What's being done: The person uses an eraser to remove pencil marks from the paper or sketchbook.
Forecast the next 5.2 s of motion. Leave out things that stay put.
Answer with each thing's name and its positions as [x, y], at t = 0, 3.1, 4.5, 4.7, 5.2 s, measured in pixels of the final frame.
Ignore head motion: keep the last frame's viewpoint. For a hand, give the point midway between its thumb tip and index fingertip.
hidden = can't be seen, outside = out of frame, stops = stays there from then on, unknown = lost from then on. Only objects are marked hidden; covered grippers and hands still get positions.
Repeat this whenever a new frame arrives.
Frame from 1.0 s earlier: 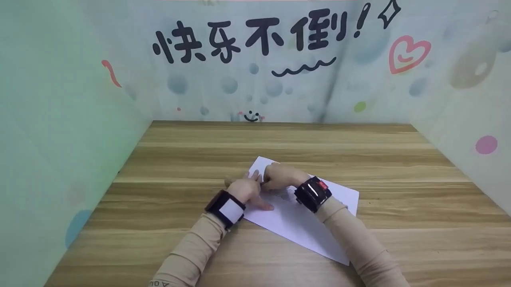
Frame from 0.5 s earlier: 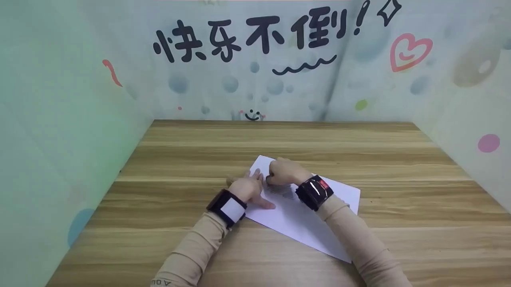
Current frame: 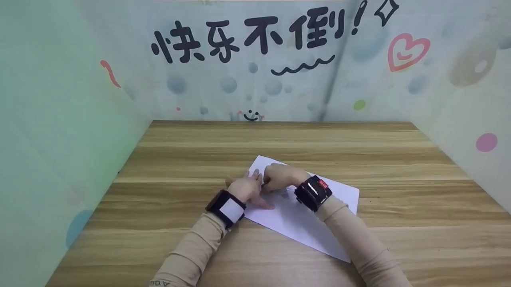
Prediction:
dark eraser: hidden [266, 187] [266, 186] [267, 185] [275, 166]

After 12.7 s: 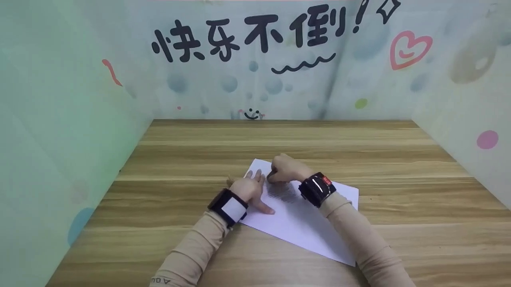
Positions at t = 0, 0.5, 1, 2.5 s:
dark eraser: hidden hidden [266, 182] [275, 172]

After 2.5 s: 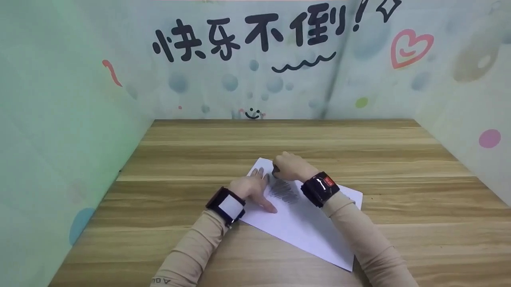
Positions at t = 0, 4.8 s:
dark eraser: [275, 171] [270, 180]
right hand: [277, 168] [270, 180]

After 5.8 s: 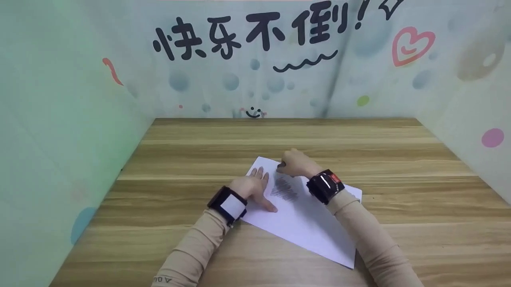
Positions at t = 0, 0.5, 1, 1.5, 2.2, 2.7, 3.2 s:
dark eraser: [282, 166] [282, 169] [279, 172] [276, 178] [281, 170] stops

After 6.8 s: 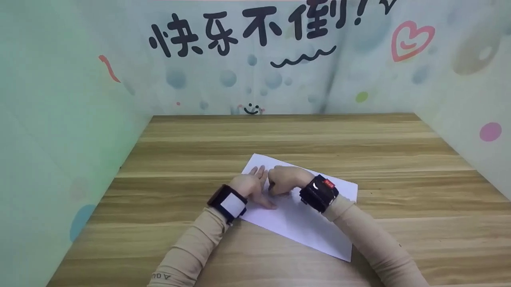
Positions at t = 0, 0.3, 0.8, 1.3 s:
dark eraser: hidden [271, 184] [284, 166] [286, 167]

